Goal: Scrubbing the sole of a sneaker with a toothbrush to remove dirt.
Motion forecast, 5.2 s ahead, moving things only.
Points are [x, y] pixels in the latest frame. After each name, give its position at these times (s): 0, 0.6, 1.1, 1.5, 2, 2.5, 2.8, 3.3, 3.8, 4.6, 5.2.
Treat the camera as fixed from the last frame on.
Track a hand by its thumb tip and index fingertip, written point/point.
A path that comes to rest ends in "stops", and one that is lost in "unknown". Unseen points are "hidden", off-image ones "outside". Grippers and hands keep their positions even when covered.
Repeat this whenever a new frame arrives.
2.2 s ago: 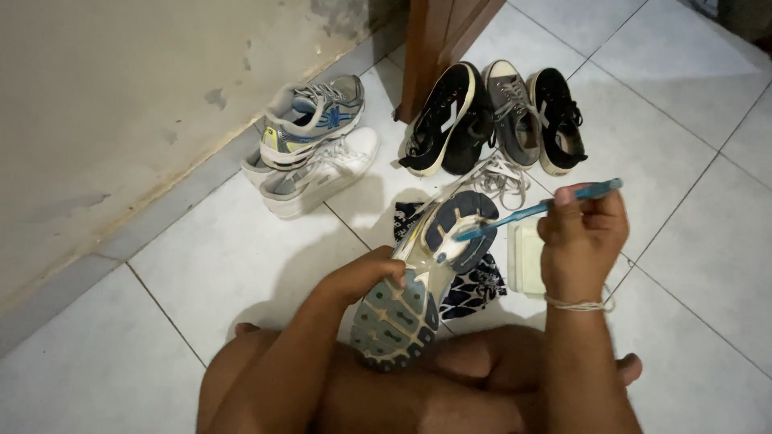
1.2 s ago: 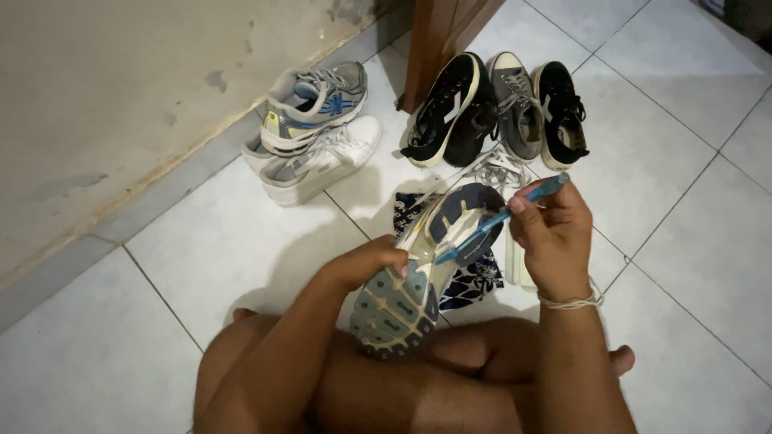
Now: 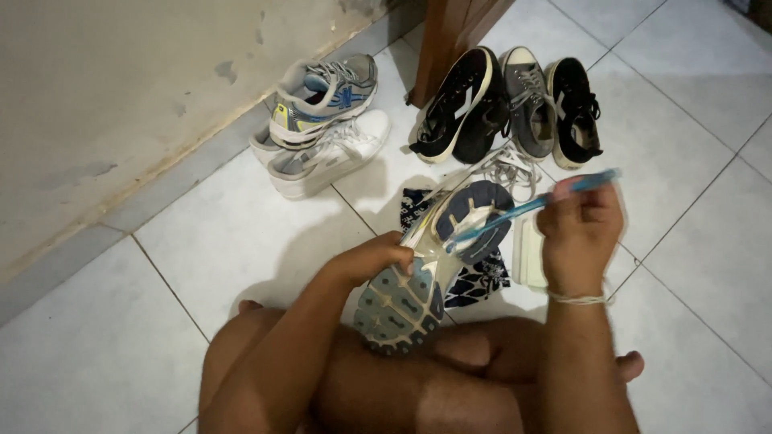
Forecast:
blue toothbrush: [534, 205] [543, 194] [504, 210] [550, 198] [516, 214] [496, 223] [501, 222] [527, 210] [576, 192] [564, 193] [542, 203]
right hand: [558, 182]/[566, 189] [563, 170]/[568, 180] [531, 183]/[538, 185] [560, 181]/[565, 184] [533, 196]/[544, 198] [531, 197]/[542, 202] [532, 196]/[543, 200] [549, 189]/[559, 193] [591, 185]/[600, 185] [592, 174]/[598, 184] [575, 187]/[583, 202]

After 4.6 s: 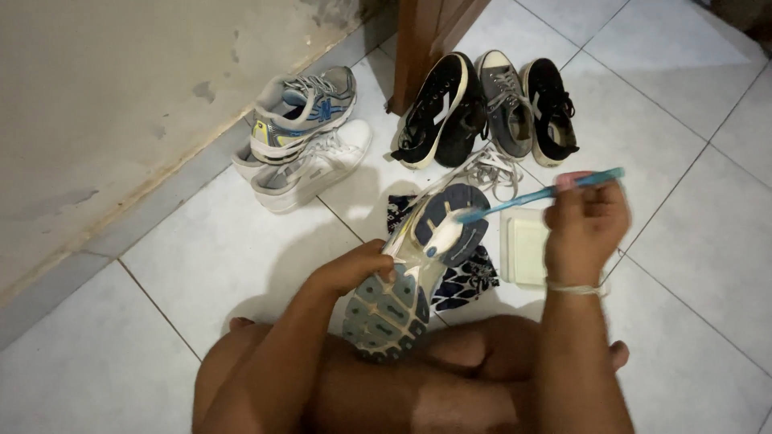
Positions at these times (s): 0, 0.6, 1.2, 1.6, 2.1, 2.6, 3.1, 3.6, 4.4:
blue toothbrush: [542, 194] [523, 205] [520, 216] [503, 211] [513, 211] [533, 211] [506, 216] [510, 216] [521, 208]
left hand: [393, 271]/[395, 276] [390, 270]/[393, 274] [384, 270]/[394, 263] [385, 271]/[392, 274] [378, 272]/[394, 269] [377, 271]/[392, 270] [388, 265]/[393, 259] [390, 264]/[394, 259] [375, 272]/[391, 269]
right hand: [567, 175]/[574, 184] [553, 188]/[562, 202] [546, 209]/[566, 216] [529, 202]/[544, 210] [548, 204]/[571, 218] [559, 205]/[575, 216] [532, 208]/[555, 228] [539, 205]/[562, 220] [550, 204]/[563, 211]

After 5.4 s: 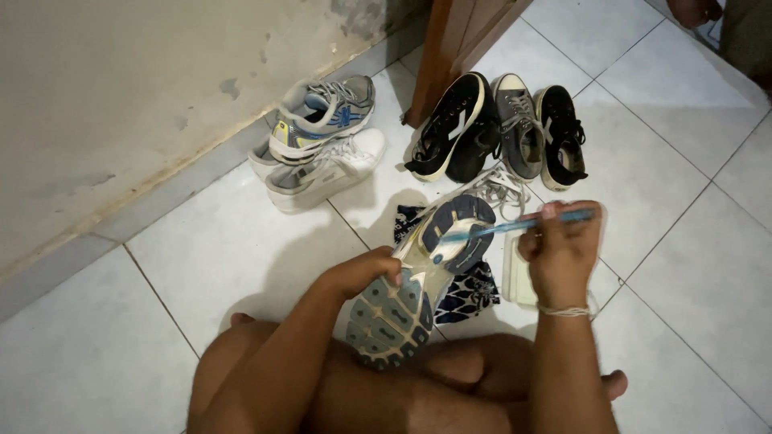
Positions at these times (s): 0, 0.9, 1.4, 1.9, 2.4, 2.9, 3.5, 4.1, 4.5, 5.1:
blue toothbrush: [519, 224] [504, 228] [504, 231] [511, 236] [505, 244] [500, 232] [529, 215] [543, 221] [514, 238] [527, 229]
left hand: [395, 273]/[403, 269] [402, 275]/[407, 277] [400, 275]/[406, 271] [399, 274]/[403, 272] [409, 283]/[411, 284] [406, 271]/[406, 274] [406, 271]/[402, 272] [401, 278]/[404, 274] [406, 280]/[401, 265] [407, 274]/[404, 266]
right hand: [558, 204]/[577, 209] [541, 201]/[556, 206] [535, 207]/[552, 206] [527, 218]/[548, 220] [527, 222]/[544, 233] [523, 209]/[536, 221] [557, 196]/[572, 202] [570, 204]/[589, 206] [548, 204]/[563, 202] [557, 207]/[575, 210]

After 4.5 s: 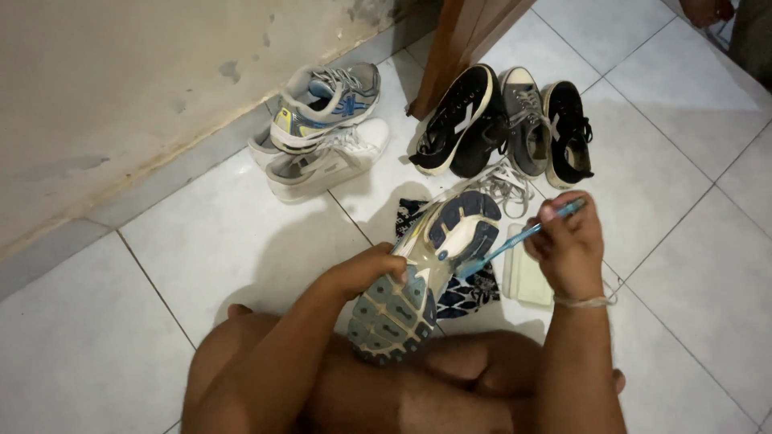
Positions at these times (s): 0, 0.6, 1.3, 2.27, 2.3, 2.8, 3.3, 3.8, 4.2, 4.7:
gray and blue running sneaker: [422, 274] [428, 276] [422, 271] [422, 271] [423, 271] [421, 273] [429, 260] [422, 232] [413, 209] [394, 215]
blue toothbrush: [521, 236] [534, 227] [538, 213] [540, 218] [546, 216] [533, 218] [584, 216] [511, 272] [491, 282] [468, 292]
left hand: [410, 276]/[403, 261] [410, 270]/[407, 262] [406, 269]/[404, 261] [391, 275]/[406, 272] [392, 275]/[405, 270] [393, 274]/[405, 272] [400, 277]/[406, 260] [392, 242]/[428, 195] [381, 221]/[335, 163] [381, 198]/[394, 205]
right hand: [557, 202]/[573, 201] [566, 206]/[585, 209] [581, 193]/[598, 198] [573, 200]/[596, 205] [563, 203]/[588, 205] [553, 204]/[577, 205] [632, 204]/[640, 214] [516, 218]/[509, 203] [446, 257]/[467, 220] [438, 245]/[446, 228]

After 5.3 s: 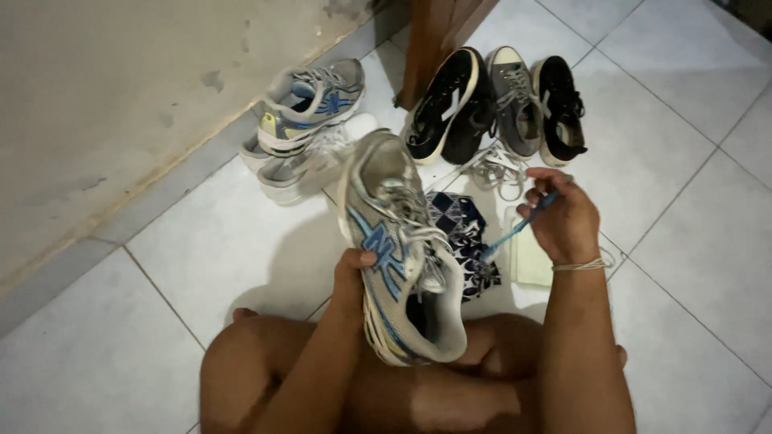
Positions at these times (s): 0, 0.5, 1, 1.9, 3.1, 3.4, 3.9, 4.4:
gray and blue running sneaker: [398, 247] [396, 225] [390, 224] [388, 225] [428, 244] [429, 255] [434, 263] [436, 271]
blue toothbrush: [522, 224] [582, 213] [560, 211] [554, 206] [546, 179] [542, 183] [499, 201] [526, 194]
left hand: [369, 249]/[392, 236] [366, 229]/[387, 213] [358, 225]/[383, 203] [355, 227]/[380, 206] [432, 265]/[410, 212] [436, 264]/[414, 221] [447, 262]/[429, 231] [450, 268]/[435, 241]
right hand: [555, 178]/[527, 171] [616, 183]/[601, 183] [576, 196]/[565, 196] [574, 192]/[565, 190] [589, 177]/[580, 166] [588, 176]/[578, 171] [546, 184]/[546, 184] [565, 184]/[565, 186]

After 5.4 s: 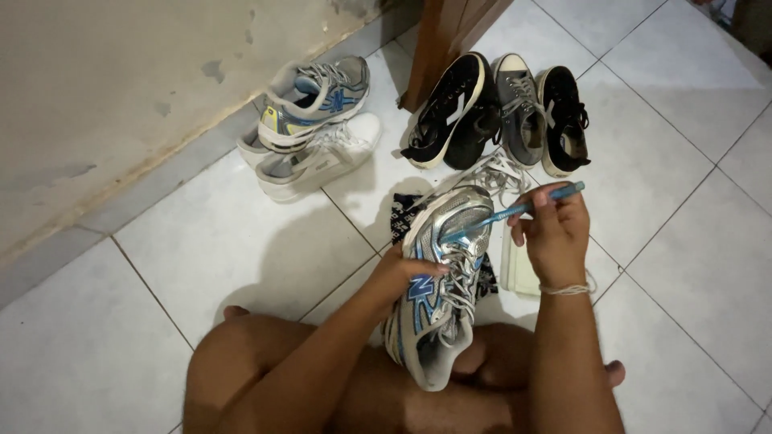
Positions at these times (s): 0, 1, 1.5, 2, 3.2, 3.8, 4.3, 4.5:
blue toothbrush: [513, 211] [547, 194] [531, 194] [506, 203] [541, 196] [510, 200] [488, 212] [514, 195]
left hand: [446, 277]/[438, 254] [429, 279]/[430, 249] [427, 276]/[425, 248] [428, 274]/[424, 247] [423, 276]/[421, 246] [421, 276]/[424, 249] stops
right hand: [556, 186]/[555, 193] [576, 182]/[577, 187] [563, 179]/[563, 183] [542, 182]/[542, 188] [567, 181]/[568, 186] [540, 184]/[541, 187] [531, 186]/[533, 192] [544, 184]/[543, 189]

